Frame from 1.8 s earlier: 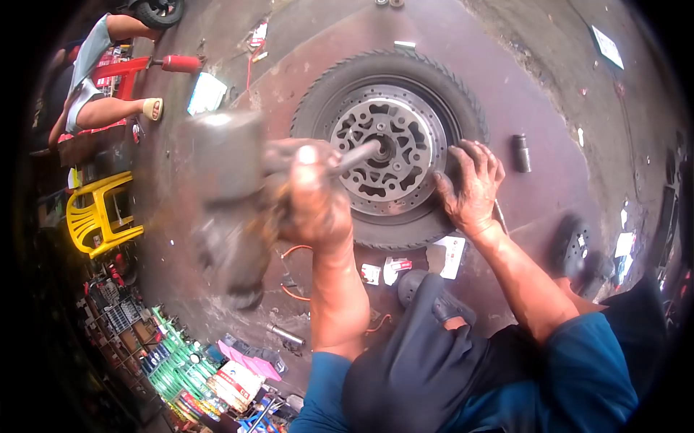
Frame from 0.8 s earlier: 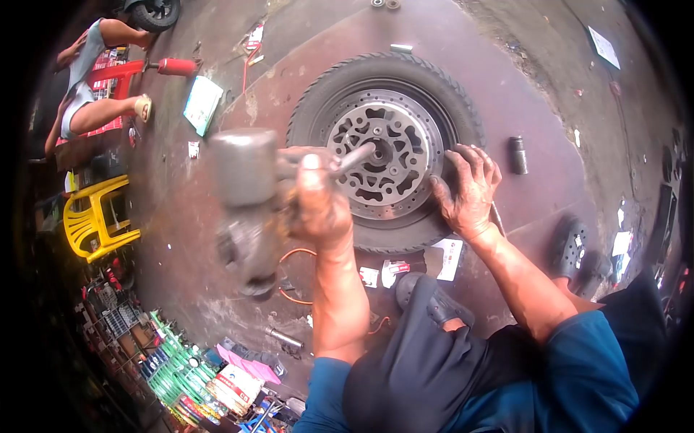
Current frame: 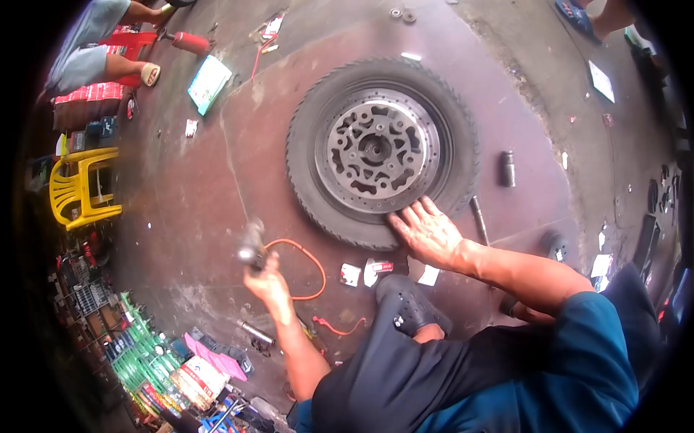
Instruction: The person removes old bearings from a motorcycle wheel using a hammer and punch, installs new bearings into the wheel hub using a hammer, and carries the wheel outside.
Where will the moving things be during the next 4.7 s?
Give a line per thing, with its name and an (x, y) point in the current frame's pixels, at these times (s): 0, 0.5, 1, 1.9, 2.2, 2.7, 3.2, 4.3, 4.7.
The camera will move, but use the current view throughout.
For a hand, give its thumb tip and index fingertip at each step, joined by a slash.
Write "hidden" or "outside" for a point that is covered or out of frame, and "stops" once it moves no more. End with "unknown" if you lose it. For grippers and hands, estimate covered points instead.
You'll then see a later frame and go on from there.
ball-peen hammer: (253, 247) (292, 267) stops
motorcycle wheel with tire: (378, 150) (375, 151) (274, 138) (319, 94) (348, 122) (352, 132) (352, 145) (367, 166) (367, 166)
small metal spacer sleeve: (411, 56) (411, 56) (411, 56) (411, 56) (418, 58) (429, 62) (471, 121) (351, 194) (347, 172)
left hand: (270, 251)/(256, 249) (310, 271)/(290, 271) (166, 223)/(167, 152) (341, 164)/(263, 90) (399, 211)/(356, 133) (410, 228)/(390, 159) (418, 210)/(411, 173) (368, 197)/(348, 178) (359, 172)/(348, 161)
right hand: (410, 238)/(392, 216) (406, 240)/(387, 211) (147, 149)/(190, 156) (420, 71)/(420, 54) (431, 69)/(432, 65) (429, 63)/(429, 60) (479, 119)/(479, 112) (373, 197)/(366, 156) (422, 152)/(431, 116)

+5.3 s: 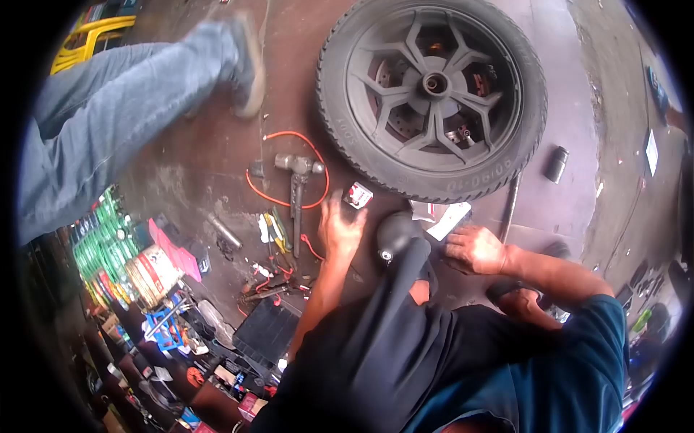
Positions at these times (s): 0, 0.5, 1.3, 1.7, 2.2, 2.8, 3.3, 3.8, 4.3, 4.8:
small red and white bearing box: (359, 196) (375, 205) (409, 166) (407, 155) (384, 144) (328, 182) (349, 208) stops
new steel ball bearing: hidden hidden hidden hidden (386, 144) (421, 137) (402, 166) (403, 163) (404, 160) (404, 157)
clear and red plastic wrapper: hidden hidden hidden hidden hidden (419, 137) (404, 166) (404, 162) (404, 159) (403, 156)
left hand: (363, 210)/(338, 191) (382, 221)/(364, 192) (404, 181)/(403, 159) (395, 156)/(395, 154) (357, 129)/(370, 124) (320, 166)/(313, 153) (395, 160)/(394, 152) (403, 170)/(406, 169) (421, 166)/(414, 164) (408, 157)/(405, 150)
right hand: (452, 261)/(449, 252) (393, 225)/(393, 198) (416, 177)/(411, 159) (429, 164)/(414, 143) (414, 152)/(407, 128) (424, 137)/(412, 131) (414, 162)/(408, 157) (419, 160)/(415, 163) (431, 153)/(420, 151) (426, 154)/(420, 138)

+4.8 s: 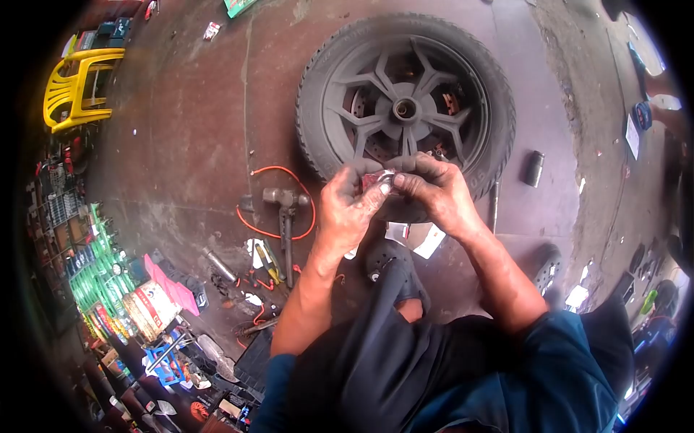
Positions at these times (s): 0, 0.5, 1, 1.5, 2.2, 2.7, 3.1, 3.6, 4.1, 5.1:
new steel ball bearing: (378, 182) (390, 186) hidden hidden (400, 169) (404, 166) (409, 164) (414, 152) (377, 144) (369, 145)
clear and red plastic wrapper: (375, 181) (390, 179) (399, 206) (399, 191) (399, 169) (405, 174) (407, 165) (537, 118) stops
left hand: (382, 182)/(379, 175) (392, 182)/(391, 175) (393, 196)/(385, 195) (407, 196)/(400, 196) (404, 181)/(395, 174) (398, 171)/(393, 154) (407, 173)/(397, 161) (411, 163)/(400, 140) (386, 158)/(371, 137) (383, 157)/(368, 138)
right hand: (397, 177)/(392, 163) (402, 170)/(397, 177) (399, 189)/(399, 193) (413, 180)/(405, 180) (411, 161)/(403, 158) (419, 160)/(416, 161) (425, 157)/(425, 157) (415, 157)/(411, 156) (421, 116)/(416, 107) (410, 110)/(396, 113)

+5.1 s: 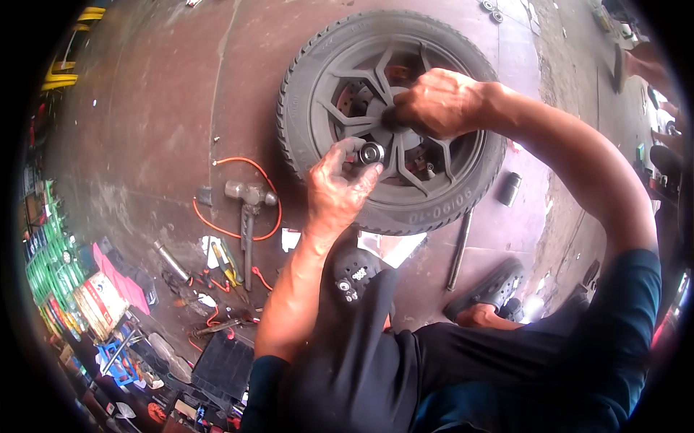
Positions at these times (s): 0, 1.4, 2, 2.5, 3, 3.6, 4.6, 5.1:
ball-peen hammer: (250, 195) (250, 195) (250, 195) (250, 194) (241, 195) (378, 116) (397, 116) (396, 92)
new steel ball bearing: (371, 154) (413, 115) (413, 116) (413, 119) (407, 117) (402, 116) stops
left hand: (380, 167)/(365, 144) (406, 127)/(403, 104) (404, 133)/(402, 103) (265, 222)/(239, 210) (246, 218)/(236, 206) (401, 156)/(375, 116) (407, 145)/(375, 121) (416, 127)/(381, 99)
right hand: (412, 119)/(396, 120) (479, 144)/(474, 122) (488, 138)/(488, 116) (432, 150)/(444, 122) (423, 120)/(424, 106) (411, 142)/(429, 114) (416, 138)/(426, 119) (416, 139)/(428, 116)

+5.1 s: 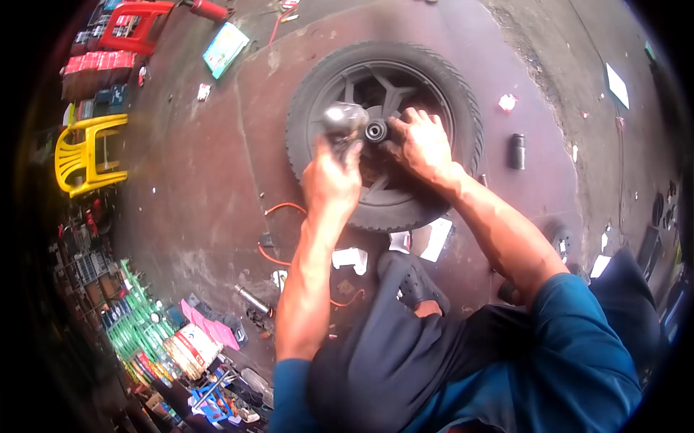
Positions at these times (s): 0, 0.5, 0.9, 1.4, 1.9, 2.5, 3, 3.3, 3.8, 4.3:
ball-peen hammer: (344, 120) (360, 133) (368, 124) (343, 119) (350, 118) (354, 128) (300, 183) (301, 184) (301, 183) (287, 135)
deep metal socket: (518, 152) (518, 152) (518, 152) (518, 152) (518, 152) (518, 152) (507, 112) (374, 113) (365, 128) (365, 128)
left hand: (356, 141)/(330, 132) (368, 155)/(339, 150) (378, 146)/(350, 139) (371, 136)/(344, 130) (365, 144)/(336, 138) (370, 151)/(342, 140) (319, 193)/(314, 196) (317, 194)/(316, 196) (318, 194)/(314, 187) (312, 160)/(293, 137)
right hand: (390, 145)/(392, 122) (391, 144)/(394, 120) (391, 145)/(393, 122) (390, 146)/(394, 123) (391, 144)/(393, 121) (439, 120)/(451, 100) (497, 119)/(496, 116) (372, 122)/(372, 101) (368, 143)/(361, 115) (370, 141)/(361, 115)

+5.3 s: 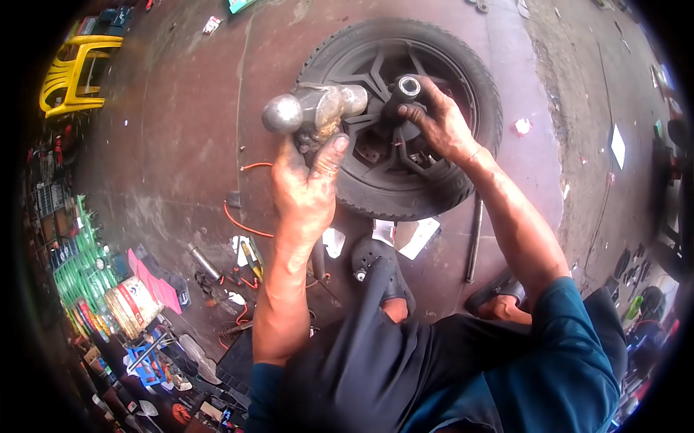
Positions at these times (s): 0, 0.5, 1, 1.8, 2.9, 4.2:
ball-peen hammer: (316, 109) (334, 107) (367, 64) (380, 90) (300, 196) (298, 199)
deep metal socket: (403, 96) (398, 103) (400, 100) (402, 103) (515, 157) (521, 175)
left hand: (346, 135)/(323, 111) (357, 138)/(334, 106) (386, 99)/(369, 75) (400, 123)/(363, 98) (316, 217)/(291, 210) (313, 220)/(288, 207)
right hand: (400, 109)/(401, 81) (396, 119)/(396, 89) (404, 118)/(401, 90) (408, 112)/(402, 95) (507, 162)/(517, 158) (515, 177)/(527, 178)

